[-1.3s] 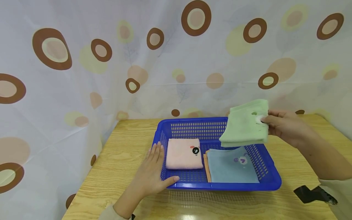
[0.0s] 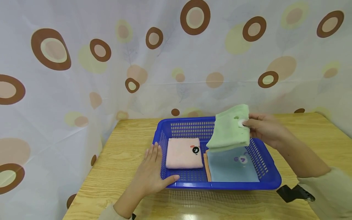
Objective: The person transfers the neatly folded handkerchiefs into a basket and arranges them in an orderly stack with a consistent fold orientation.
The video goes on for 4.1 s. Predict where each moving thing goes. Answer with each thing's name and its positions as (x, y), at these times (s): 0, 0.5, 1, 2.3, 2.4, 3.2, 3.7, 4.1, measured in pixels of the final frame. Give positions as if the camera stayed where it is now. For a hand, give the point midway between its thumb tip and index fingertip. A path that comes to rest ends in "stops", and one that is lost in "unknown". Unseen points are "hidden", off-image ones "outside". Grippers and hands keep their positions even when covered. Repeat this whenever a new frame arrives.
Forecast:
folded light green handkerchief: (229, 129) (219, 131) (210, 135) (191, 141) (190, 142) (181, 143) (179, 145) (181, 147)
right hand: (241, 118) (231, 120) (221, 124) (203, 131) (202, 131) (192, 133) stops

